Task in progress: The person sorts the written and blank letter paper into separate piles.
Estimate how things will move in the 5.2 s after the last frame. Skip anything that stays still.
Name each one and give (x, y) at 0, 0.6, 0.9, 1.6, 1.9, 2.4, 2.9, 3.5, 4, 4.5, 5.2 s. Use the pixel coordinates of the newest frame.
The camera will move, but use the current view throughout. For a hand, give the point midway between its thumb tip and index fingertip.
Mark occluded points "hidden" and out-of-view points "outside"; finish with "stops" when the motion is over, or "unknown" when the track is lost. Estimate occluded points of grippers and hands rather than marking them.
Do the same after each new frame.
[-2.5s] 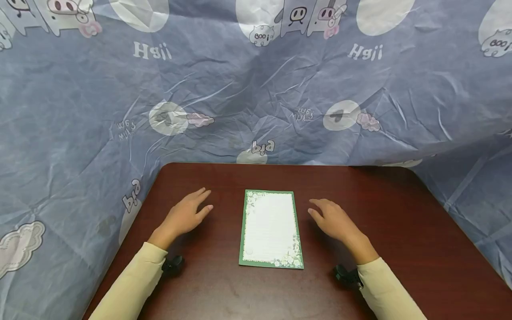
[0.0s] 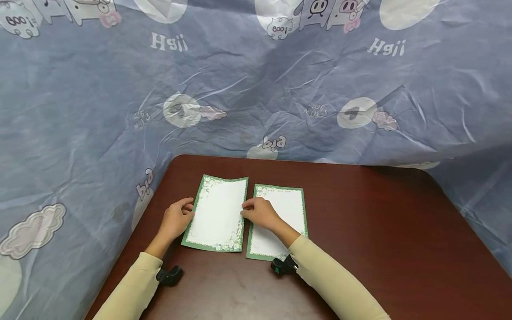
green-bordered letter paper: (280, 218) (280, 218) (280, 218) (280, 218) (280, 218) (286, 223) (317, 221) (343, 231) stops
left hand: (198, 206) (199, 207) (223, 202) (262, 211) (262, 213) (263, 207) (294, 207) (320, 218) (318, 215) (289, 206) (263, 209)
right hand: (247, 210) (251, 211) (277, 209) (311, 217) (311, 217) (317, 212) (350, 211) (374, 222) (374, 219) (338, 213) (312, 216)

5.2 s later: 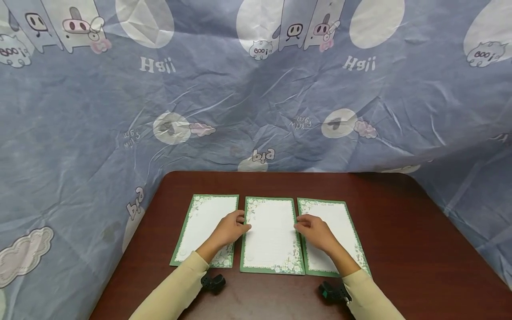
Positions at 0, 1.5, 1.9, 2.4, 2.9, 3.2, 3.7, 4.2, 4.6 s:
green-bordered letter paper: (271, 234) (247, 220) (217, 223) (206, 228) stops
green-bordered letter paper: hidden (268, 236) (268, 236) (268, 236) (268, 236) (268, 236) (274, 236) (269, 234) (280, 227)
left hand: (253, 218) (227, 210) (201, 211) (190, 217) (207, 212) (229, 214) (254, 220) (251, 219) (259, 216)
right hand: (301, 223) (278, 210) (248, 212) (238, 218) (247, 217) (268, 215) (301, 221) (298, 219) (312, 213)

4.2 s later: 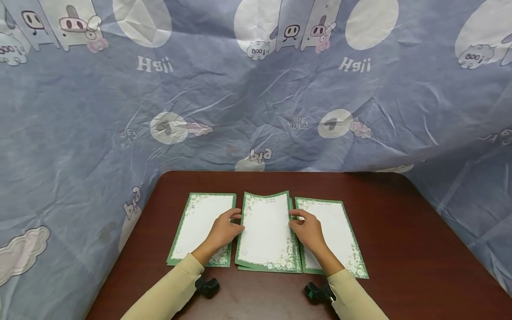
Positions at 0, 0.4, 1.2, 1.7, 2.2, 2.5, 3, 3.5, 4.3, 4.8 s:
green-bordered letter paper: (266, 231) (276, 225) (328, 236) stops
green-bordered letter paper: hidden (270, 233) (270, 233) (270, 233) (270, 233) (270, 233) (270, 233) (268, 232) (237, 220) (207, 226)
left hand: (248, 219) (256, 215) (306, 222) (303, 218) (276, 214) (258, 213) (251, 217) (251, 217) (218, 210) (189, 216)
right hand: (295, 218) (309, 212) (359, 224) (356, 224) (321, 224) (304, 224) (299, 224) (297, 221) (268, 211) (237, 218)

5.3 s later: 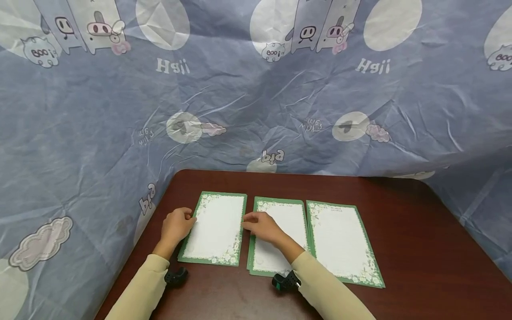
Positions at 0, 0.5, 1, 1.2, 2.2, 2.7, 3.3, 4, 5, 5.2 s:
green-bordered letter paper: (278, 236) (278, 236) (278, 236) (278, 236) (284, 228) (298, 224) (344, 233) (342, 240) stops
left hand: (200, 215) (232, 211) (257, 217) (259, 219) (261, 212) (277, 211) (319, 221) (319, 228) (256, 218) (258, 217)
right hand: (248, 222) (279, 217) (308, 225) (309, 226) (314, 220) (330, 219) (377, 225) (377, 231) (306, 226) (307, 225)

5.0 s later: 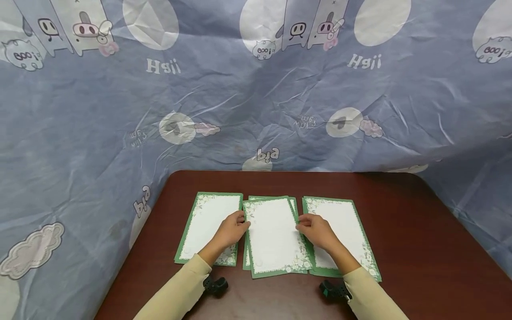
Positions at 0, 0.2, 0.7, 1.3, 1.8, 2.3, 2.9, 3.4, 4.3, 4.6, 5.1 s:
green-bordered letter paper: (275, 236) (276, 235) (273, 228) (233, 221) (212, 227) stops
green-bordered letter paper: (246, 260) (246, 260) (246, 260) (246, 260) (246, 260) (246, 260) (246, 260) (246, 260) (275, 233) (280, 231) (317, 229)
left hand: (252, 218) (254, 216) (253, 212) (213, 208) (196, 213) (196, 212) (231, 211) (256, 223) (256, 217) (259, 213) (294, 217)
right hand: (303, 223) (303, 222) (303, 218) (264, 213) (244, 221) (250, 222) (298, 217) (304, 224) (304, 221) (310, 219) (349, 218)

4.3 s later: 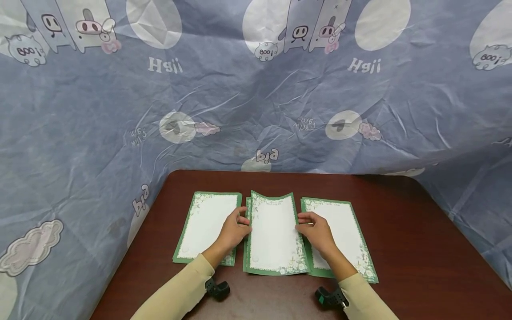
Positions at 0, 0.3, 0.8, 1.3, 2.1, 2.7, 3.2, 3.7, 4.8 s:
green-bordered letter paper: (274, 234) (279, 232) (316, 230) (339, 237) stops
green-bordered letter paper: hidden (273, 234) (273, 234) (273, 234) (273, 234) (273, 234) (271, 235) (273, 236) (230, 224)
left hand: (255, 217) (259, 214) (293, 217) (316, 227) (302, 220) (264, 219) (260, 217) (252, 214) (211, 201)
right hand: (303, 221) (309, 220) (347, 220) (368, 225) (326, 224) (301, 224) (300, 223) (302, 219) (261, 212)

